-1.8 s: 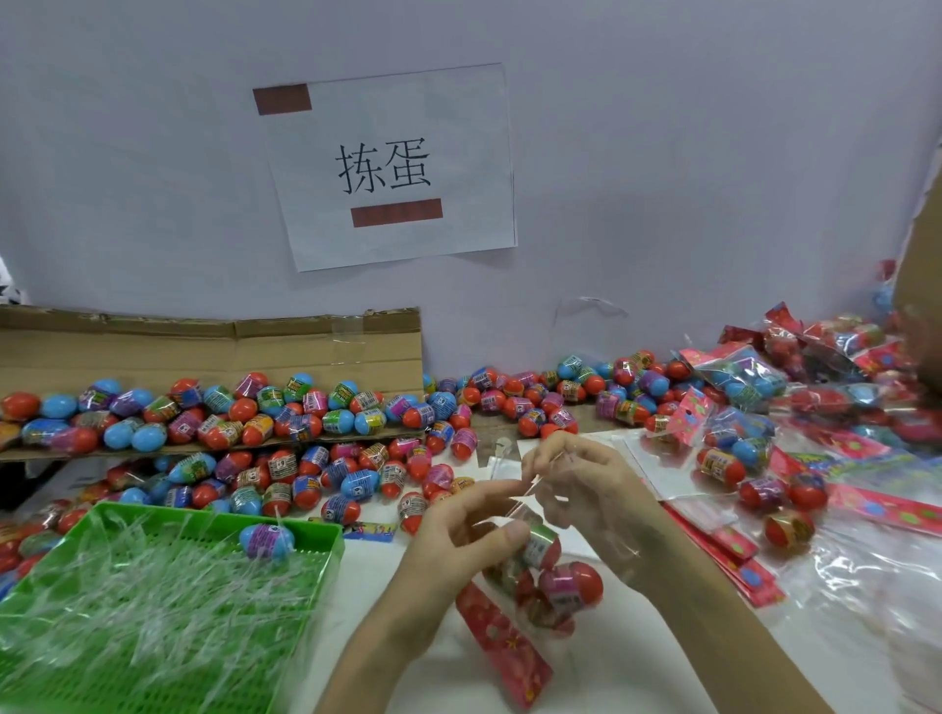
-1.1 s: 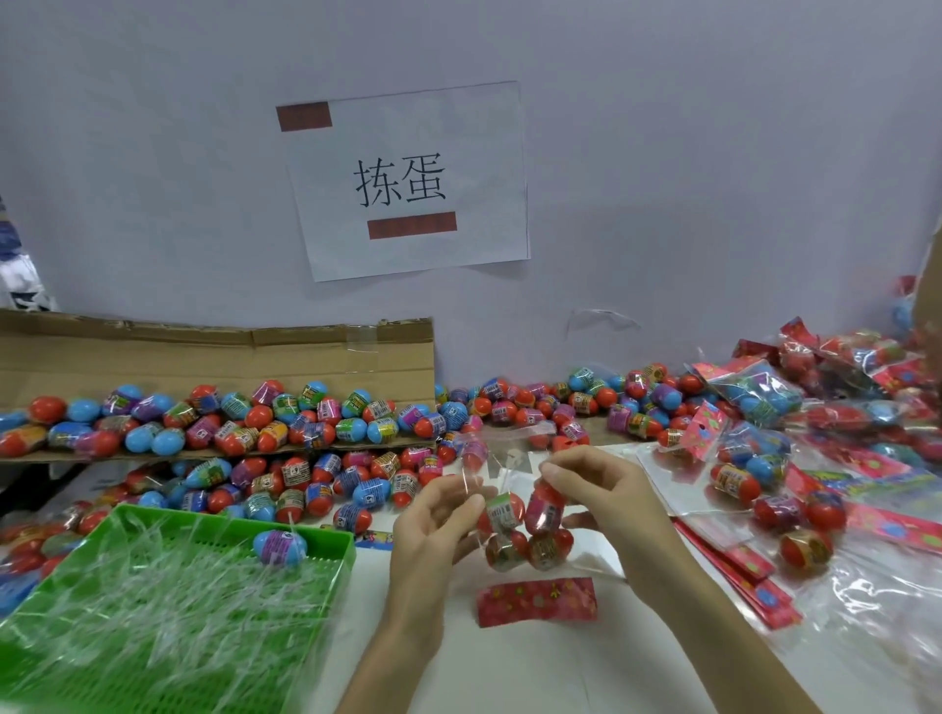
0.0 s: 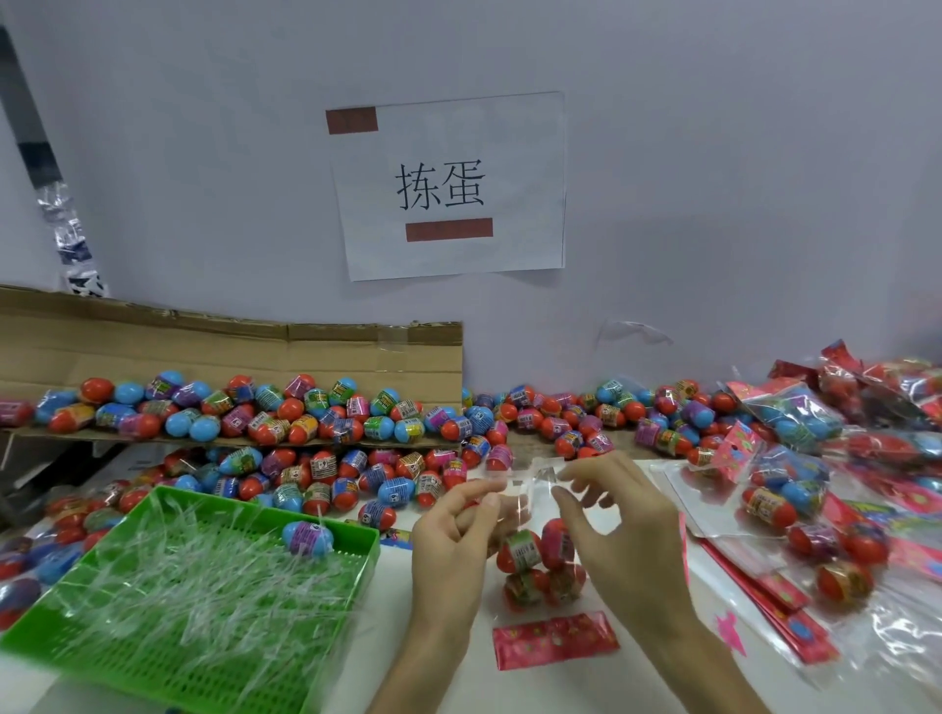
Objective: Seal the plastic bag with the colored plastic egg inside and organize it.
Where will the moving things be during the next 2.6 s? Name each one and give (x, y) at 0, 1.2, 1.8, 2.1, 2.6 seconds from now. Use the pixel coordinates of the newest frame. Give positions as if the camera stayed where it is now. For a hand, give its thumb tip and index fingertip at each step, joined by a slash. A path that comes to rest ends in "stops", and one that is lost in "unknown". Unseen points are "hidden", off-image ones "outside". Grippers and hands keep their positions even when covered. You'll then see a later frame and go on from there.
clear bag of four eggs with red header: (543, 574) (554, 600) (568, 620) (562, 618) (568, 631)
left hand: (493, 498)/(506, 485) (516, 511)/(537, 501) (527, 521)/(549, 512) (525, 516)/(547, 499) (532, 524)/(554, 511)
right hand: (553, 494)/(559, 482) (535, 509)/(536, 494) (573, 481)/(567, 477) (537, 512)/(530, 500) (550, 511)/(547, 518)

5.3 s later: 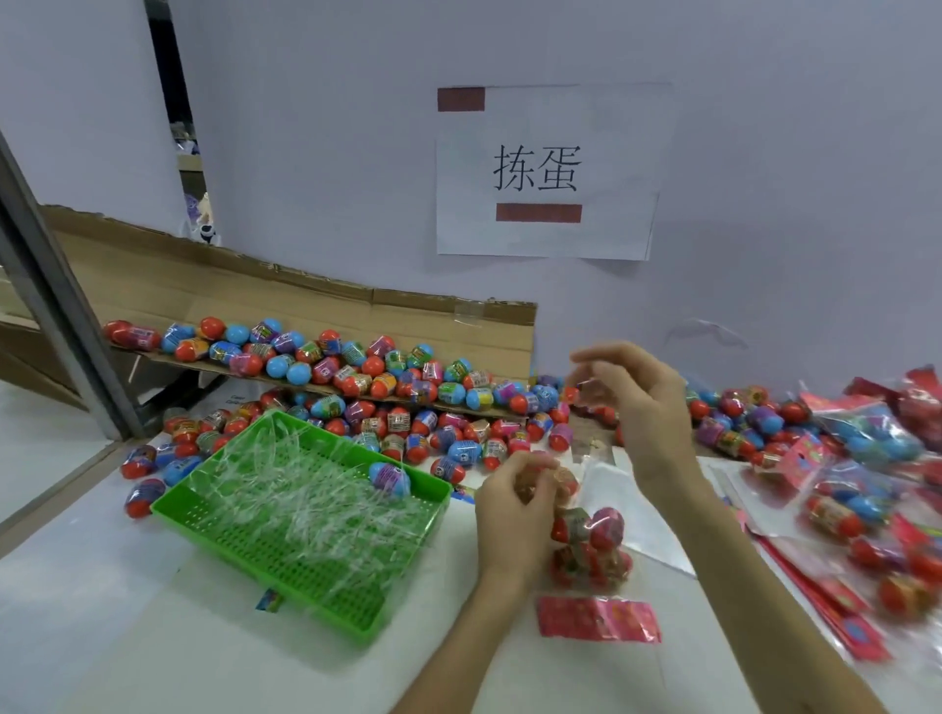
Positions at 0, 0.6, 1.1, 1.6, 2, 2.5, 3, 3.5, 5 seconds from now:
clear bag of four eggs with red header: (592, 562) (578, 527) (606, 518) (606, 520) (612, 519) (624, 528) (633, 536) (628, 525) (626, 522)
left hand: (548, 474)/(564, 468) (531, 456)/(545, 447) (579, 462)/(577, 456) (580, 467)/(587, 453) (572, 459)/(592, 444) (593, 466)/(603, 471) (590, 479)/(600, 491) (571, 478)/(580, 492) (622, 504)/(599, 487)
right hand: (593, 368)/(570, 365) (616, 483)/(611, 489) (640, 471)/(634, 471) (640, 476)/(632, 465) (644, 471)/(635, 457) (651, 486)/(656, 473) (658, 470)/(659, 485) (653, 483)/(658, 489) (650, 482)/(668, 506)

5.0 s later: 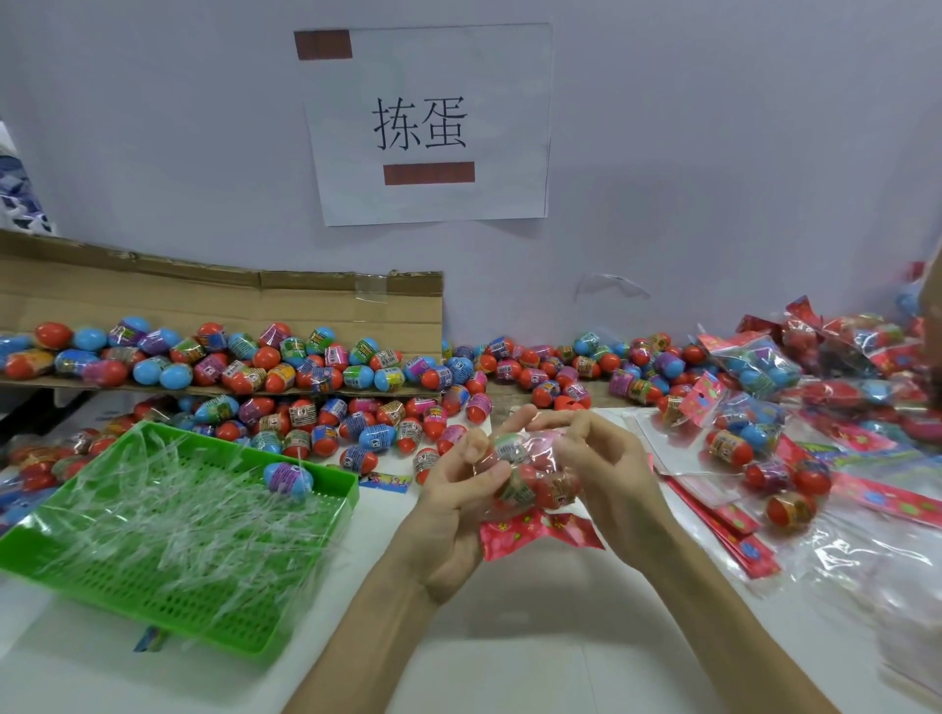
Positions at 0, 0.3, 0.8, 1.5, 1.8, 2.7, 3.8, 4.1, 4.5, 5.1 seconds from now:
clear bag of four eggs with red header: (530, 486) (519, 477) (520, 470) (524, 456) (523, 458) (528, 466) (527, 443) (546, 463) (524, 477) (707, 301)
left hand: (523, 469)/(501, 455) (508, 461)/(482, 451) (495, 459)/(497, 416) (512, 453)/(504, 437) (507, 458)/(504, 444) (496, 460)/(510, 448) (502, 487)/(504, 434) (483, 432)/(499, 423) (497, 444)/(502, 439) (449, 420)/(473, 427)
right hand: (550, 442)/(571, 463) (532, 451)/(552, 450) (554, 445)/(530, 405) (514, 453)/(522, 416) (523, 453)/(513, 438) (558, 454)/(573, 460) (565, 424)/(553, 403) (564, 432)/(558, 417) (541, 434)/(543, 444) (744, 310)/(741, 299)

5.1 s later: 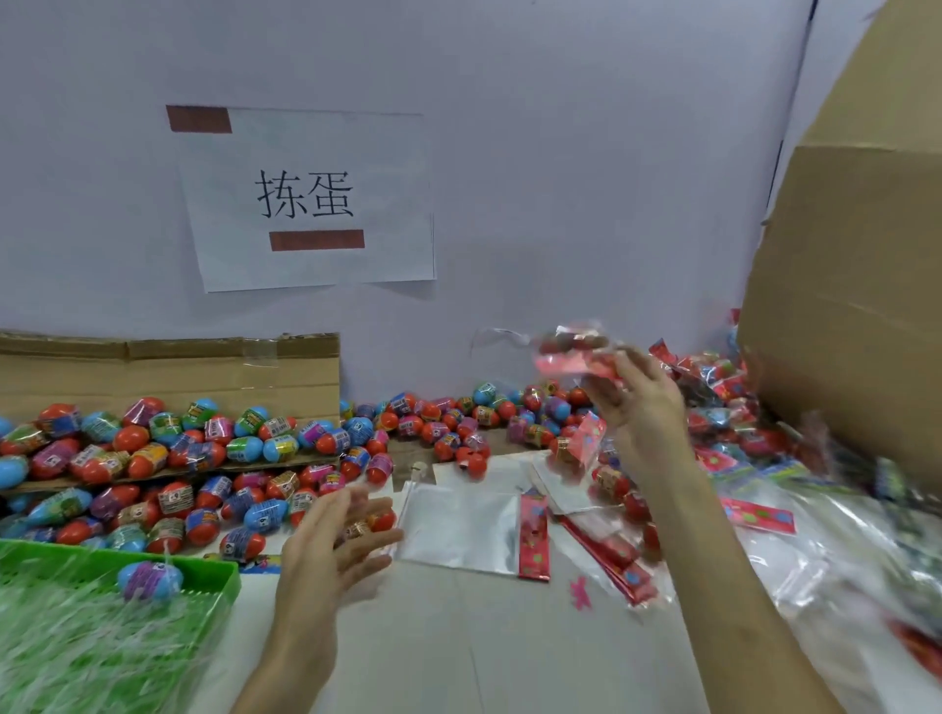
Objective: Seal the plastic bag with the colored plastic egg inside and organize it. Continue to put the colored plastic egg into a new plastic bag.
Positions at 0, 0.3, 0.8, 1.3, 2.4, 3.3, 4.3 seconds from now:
clear bag with pink flowered header: (474, 530) (474, 530) (474, 530) (469, 537) (444, 501) (416, 576) (410, 633)
left hand: (343, 489)/(370, 492) (360, 496)/(388, 501) (366, 522)/(392, 517) (382, 531)/(403, 522) (392, 499)/(402, 492) (400, 516)/(406, 528) (431, 533)/(424, 552)
right hand: (603, 360)/(601, 350) (617, 393)/(614, 372) (465, 510)/(468, 484) (488, 504)/(475, 479) (468, 473)/(461, 465) (435, 486)/(436, 481) (437, 525)/(429, 530)

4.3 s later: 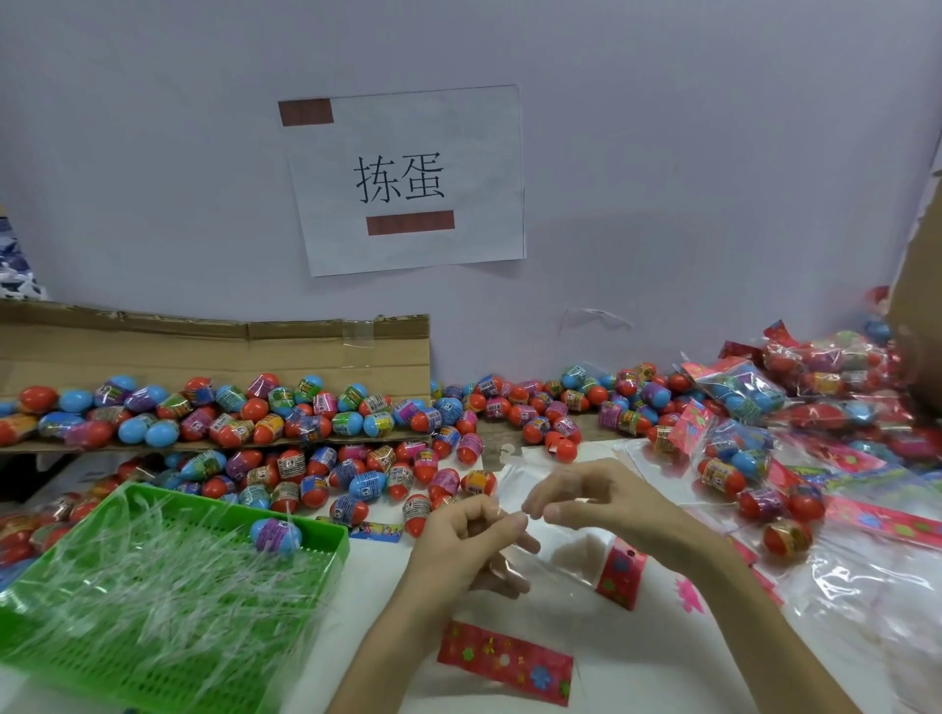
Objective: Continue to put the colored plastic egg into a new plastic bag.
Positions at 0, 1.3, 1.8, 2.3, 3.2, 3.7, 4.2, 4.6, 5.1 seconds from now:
clear bag with pink flowered header: (512, 611) (484, 584) (513, 587) (544, 592) (586, 605) (555, 622) (535, 615) (585, 657) (560, 660)
red egg with brownish label: hidden hidden hidden hidden (520, 472) (532, 506) (523, 556) (559, 598) (570, 608)
red egg with gold label: (477, 484) (477, 484) (477, 484) (477, 484) (477, 484) (477, 484) (477, 484) (477, 484) (522, 506)
left hand: (528, 515)/(519, 532) (497, 477)/(551, 478) unknown
right hand: (536, 506)/(526, 511) (559, 440)/(539, 415) unknown

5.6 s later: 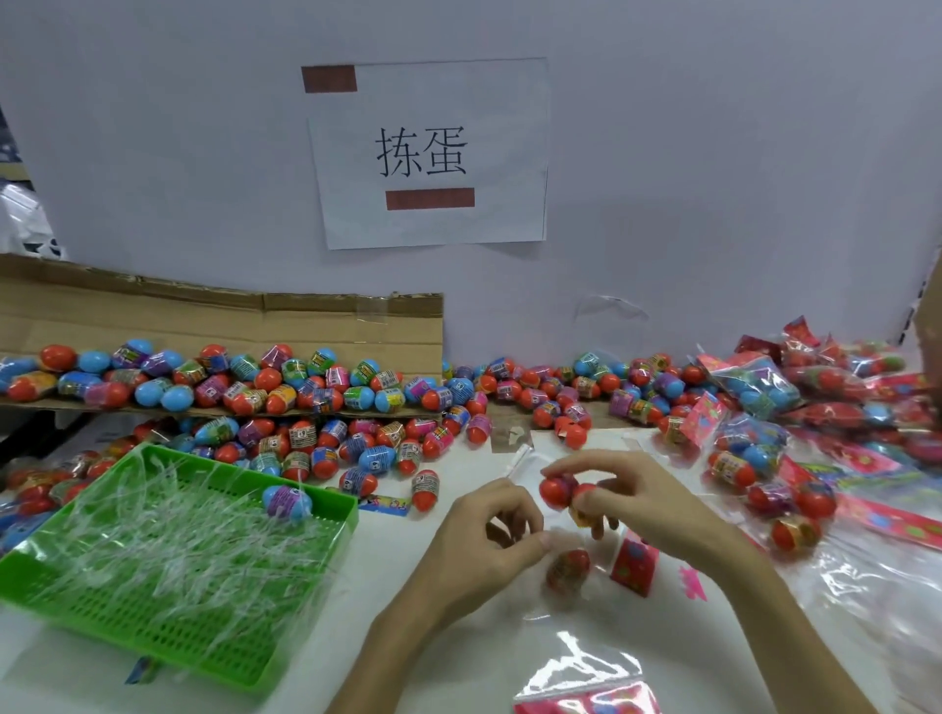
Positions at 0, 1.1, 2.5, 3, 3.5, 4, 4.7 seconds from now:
clear bag with pink flowered header: (577, 633) (556, 639) (533, 652) (536, 646) (535, 653) (537, 561) (533, 572)
red egg with brownish label: (568, 571) (569, 597) (568, 653) (567, 646) (560, 648) (549, 542) (538, 559)
red egg with purple label: (558, 490) (553, 560) (523, 640) (525, 638) (517, 634) (516, 557) (502, 562)
red egg with gold label: (586, 505) (551, 521) (542, 596) (542, 592) (536, 592) (521, 514) (515, 518)
red egg with silver label: (424, 490) (424, 490) (445, 469) (561, 556) (577, 603) (544, 489) (554, 524)
left hand: (559, 532)/(541, 539) (546, 530)/(539, 536) (546, 541)/(538, 542) (543, 535)/(537, 542) (544, 533)/(538, 541) (510, 475)/(506, 482) (530, 502)/(530, 502)
right hand: (573, 499)/(542, 474) (546, 497)/(560, 498) (434, 461)/(430, 452) (556, 527)/(552, 523) (554, 562)/(542, 546) (545, 465)/(541, 435) (539, 486)/(536, 486)

